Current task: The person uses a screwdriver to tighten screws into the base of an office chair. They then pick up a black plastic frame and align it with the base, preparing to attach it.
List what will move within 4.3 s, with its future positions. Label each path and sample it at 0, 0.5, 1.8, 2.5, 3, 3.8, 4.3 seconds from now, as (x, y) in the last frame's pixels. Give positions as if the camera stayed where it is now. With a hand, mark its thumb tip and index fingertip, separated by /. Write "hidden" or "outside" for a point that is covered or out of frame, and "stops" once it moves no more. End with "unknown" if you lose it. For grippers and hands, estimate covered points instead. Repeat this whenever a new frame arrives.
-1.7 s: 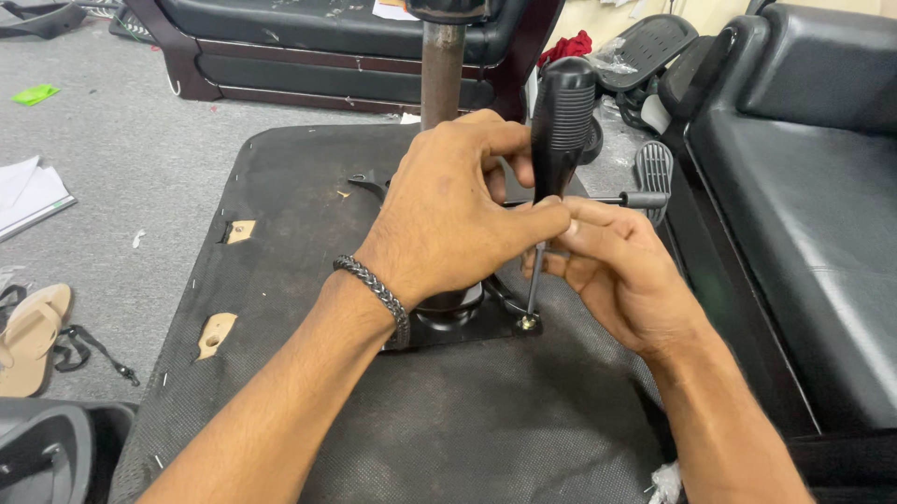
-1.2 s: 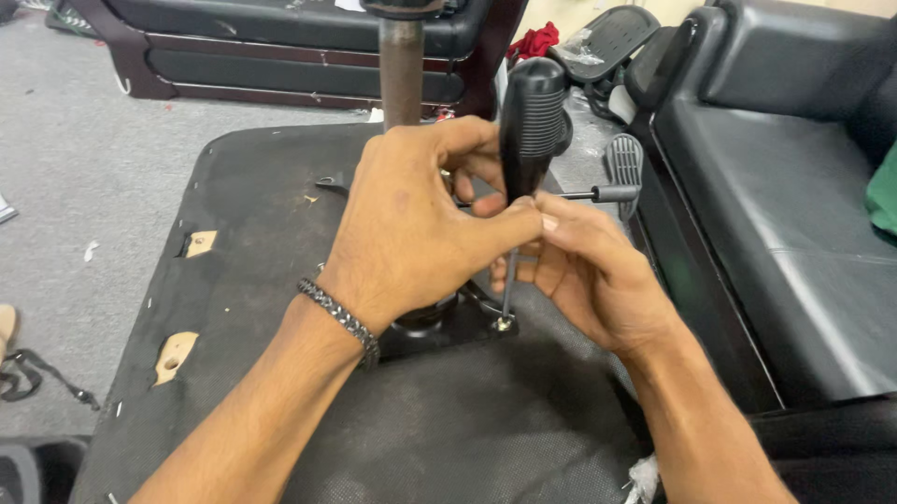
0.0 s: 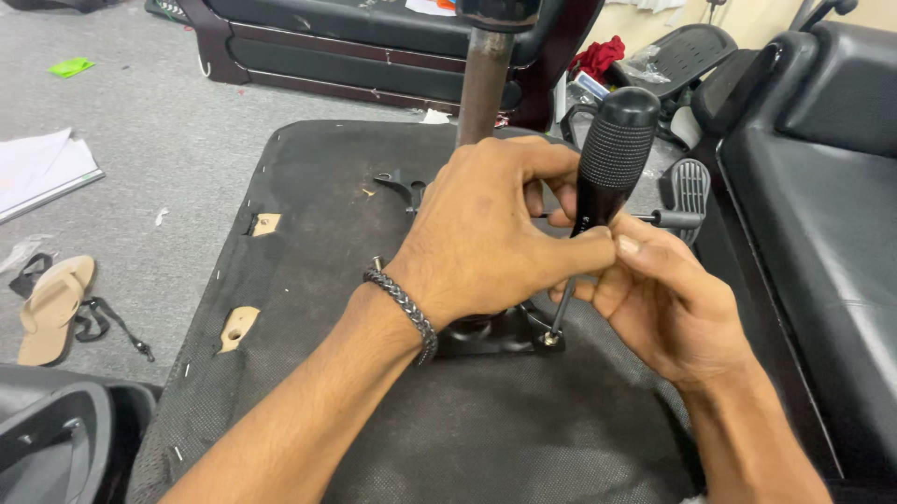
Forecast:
black-handled screwdriver: (597, 206) (606, 203) (591, 195) (583, 193) (595, 192) (579, 190) (589, 200)
left hand: (615, 241)/(580, 214) (607, 236)/(584, 185) (601, 229)/(577, 161) (610, 216)/(592, 163) (600, 217)/(567, 175) (597, 215)/(582, 148) (602, 222)/(578, 157)
right hand: (633, 239)/(560, 224) (612, 255)/(555, 200) (623, 248)/(571, 262) (617, 223)/(564, 231) (619, 245)/(559, 243) (597, 235)/(549, 251) (608, 241)/(551, 250)

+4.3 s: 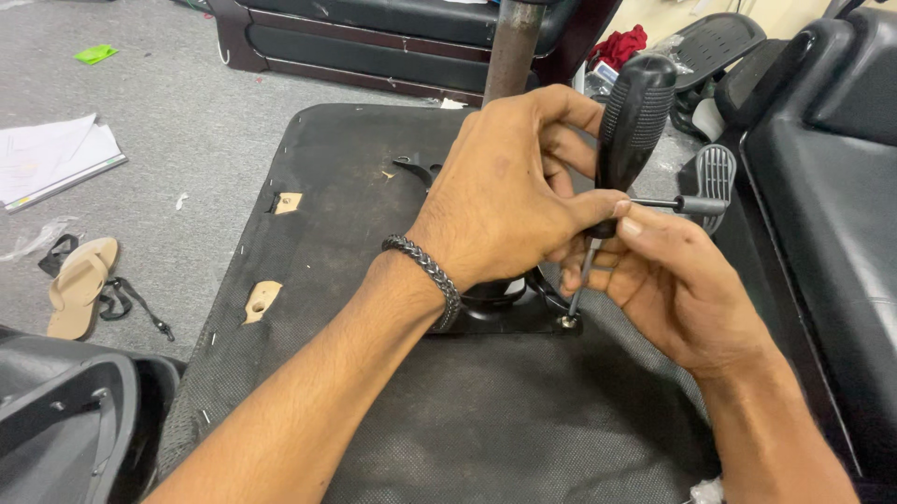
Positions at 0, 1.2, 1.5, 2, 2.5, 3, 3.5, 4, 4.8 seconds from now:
black-handled screwdriver: (614, 176) (619, 171) (603, 173) (595, 175) (610, 182) (610, 175) (610, 179) (600, 185) (610, 184)
left hand: (628, 197)/(605, 131) (631, 201)/(616, 151) (623, 211)/(603, 142) (618, 204)/(595, 142) (639, 219)/(595, 170) (614, 203)/(616, 120) (623, 204)/(616, 153) (630, 210)/(599, 159) (628, 213)/(615, 142)
right hand: (632, 219)/(572, 229) (606, 241)/(578, 193) (603, 236)/(576, 218) (619, 233)/(570, 218) (580, 251)/(585, 205) (611, 221)/(574, 211) (628, 237)/(577, 223) (580, 258)/(585, 227) (588, 255)/(603, 218)

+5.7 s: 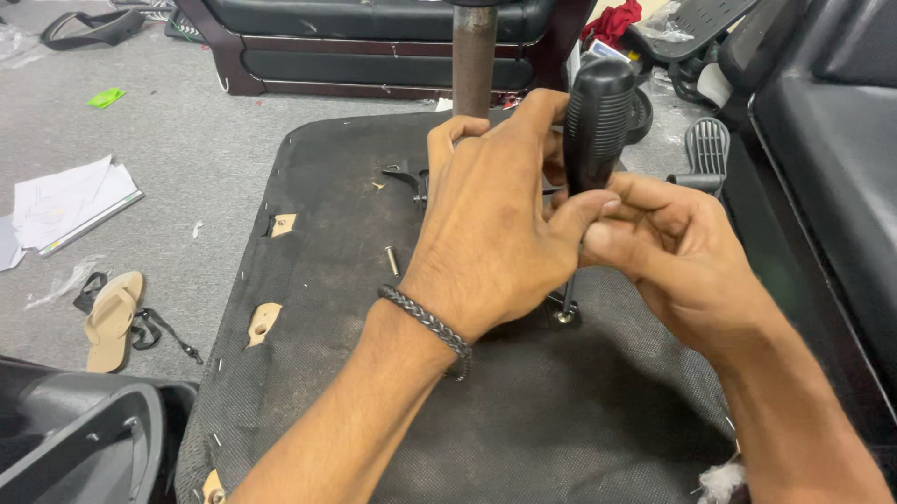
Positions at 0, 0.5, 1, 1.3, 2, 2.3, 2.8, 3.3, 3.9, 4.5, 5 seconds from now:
black-handled screwdriver: (587, 178) (573, 187) (596, 181) (609, 176) (598, 195) (602, 202) (607, 202) (580, 203) (592, 203) (604, 196) (606, 188)
metal screw: (563, 316) (565, 319) (563, 319) hidden hidden hidden hidden (576, 344) hidden hidden hidden
left hand: (605, 203)/(576, 127) (626, 207)/(569, 139) (614, 210)/(582, 144) (598, 226)/(574, 196) (588, 274)/(583, 275) (570, 298)/(579, 294) (568, 305)/(580, 284) (554, 309)/(576, 294) (573, 284)/(582, 292) (561, 295)/(581, 286) (569, 302)/(575, 292)
right hand: (598, 236)/(575, 202) (579, 250)/(587, 224) (673, 152)/(617, 82) (654, 137)/(608, 62) (574, 164)/(628, 56) (630, 157)/(602, 51) (609, 148)/(633, 57) (647, 128)/(546, 92) (643, 167)/(546, 137) (626, 141)/(589, 148) (617, 143)/(586, 204)

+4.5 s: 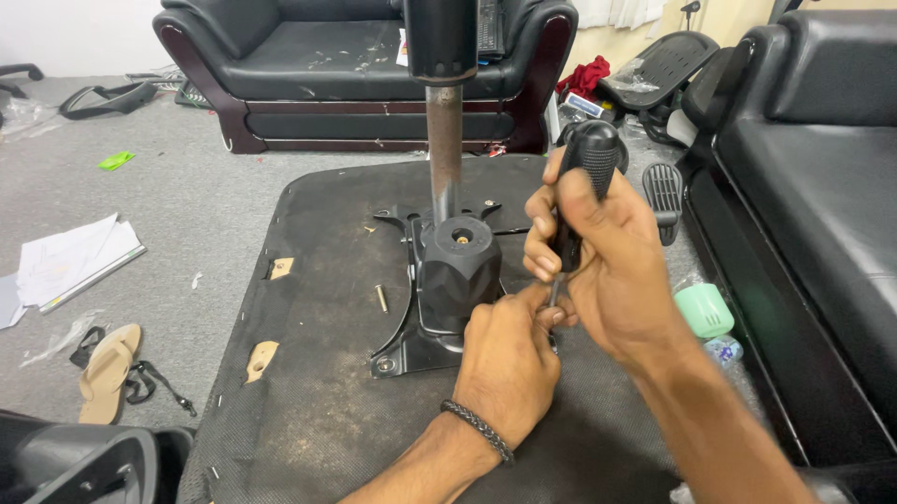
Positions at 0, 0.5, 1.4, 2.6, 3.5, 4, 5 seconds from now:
black-handled screwdriver: (572, 224) (573, 217) (572, 225) (567, 214) (605, 224) (324, 311) (456, 234)
metal screw: (381, 298) (381, 298) (381, 298) (381, 298) hidden hidden (402, 290)
left hand: (545, 314)/(563, 305) (553, 320)/(558, 311) (561, 329)/(556, 326) (554, 307)/(561, 289) (422, 335)/(434, 332) (322, 328)/(342, 321) (392, 285)/(391, 289)
right hand: (579, 178)/(553, 185) (573, 180)/(557, 232) (518, 212)/(555, 262) (539, 151)/(544, 192) (703, 118)/(612, 139) (312, 221)/(324, 215) (471, 170)/(476, 169)

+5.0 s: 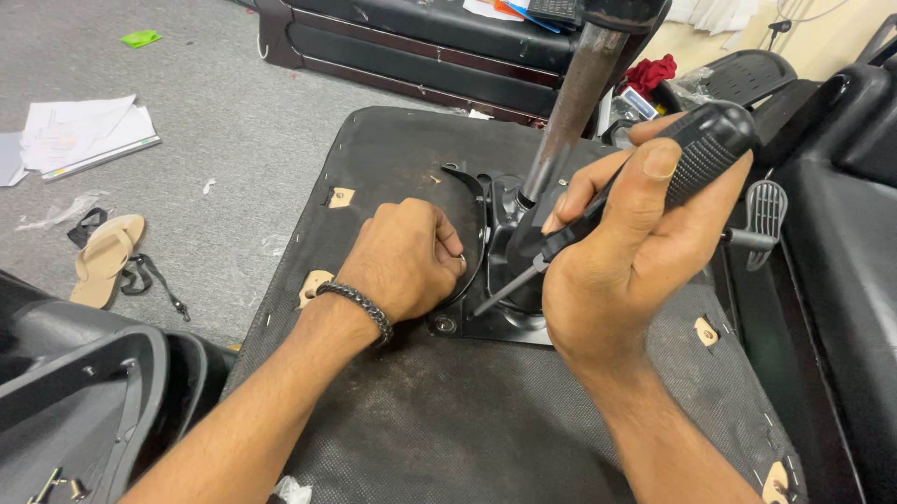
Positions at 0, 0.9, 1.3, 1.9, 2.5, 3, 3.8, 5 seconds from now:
black-handled screwdriver: (596, 221) (531, 226) (546, 222) (533, 228) (522, 225) (495, 170) (454, 164) (482, 176)
metal screw: (461, 262) (422, 302) (428, 314) (428, 319) (429, 319) (430, 323) (433, 330) (434, 321)
left hand: (450, 255)/(447, 258) (425, 308)/(428, 293) (424, 319)/(435, 302) (429, 324)/(434, 305) (422, 329)/(440, 305) (417, 321)/(442, 304) (430, 297)/(441, 288) (454, 330)/(449, 290)
right hand: (661, 154)/(636, 154) (576, 174)/(574, 130) (622, 169)/(590, 121) (591, 175)/(568, 134) (565, 164)/(557, 125) (473, 172)/(471, 115) (436, 189)/(411, 145) (443, 202)/(471, 165)

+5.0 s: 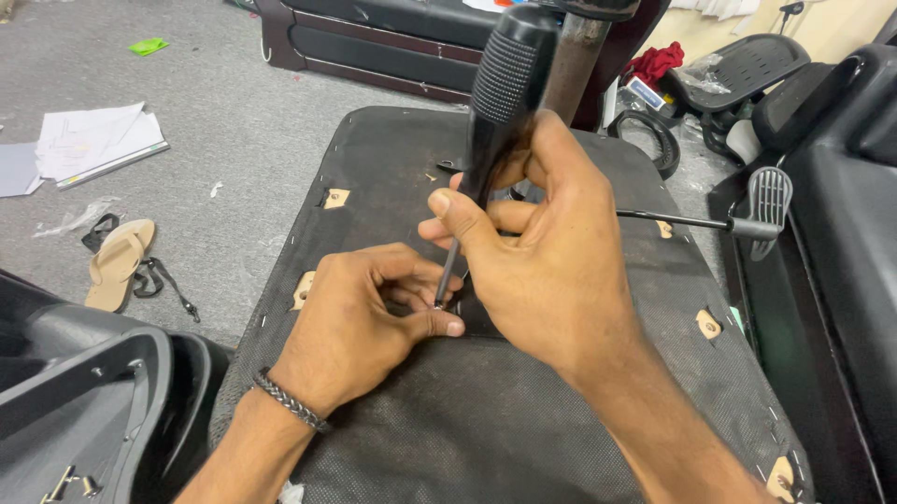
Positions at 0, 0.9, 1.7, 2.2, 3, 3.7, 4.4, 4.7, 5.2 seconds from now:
black-handled screwdriver: (482, 161) (478, 159) (447, 157) (476, 157) (465, 157) (453, 157) (450, 157) (456, 159) (440, 157)
left hand: (459, 318)/(453, 279) (425, 312)/(455, 279) (446, 283)/(456, 278) (457, 280)/(453, 264) (459, 280)/(456, 259) (451, 270)/(468, 263) (442, 262)/(477, 266) (456, 268)/(460, 253) (442, 263)/(464, 250)
right hand: (444, 189)/(471, 151) (461, 187)/(424, 169) (459, 181)/(427, 132) (429, 197)/(439, 161) (417, 202)/(436, 175) (426, 209)/(426, 145) (451, 186)/(439, 134) (425, 195)/(451, 135) (426, 195)/(435, 146)

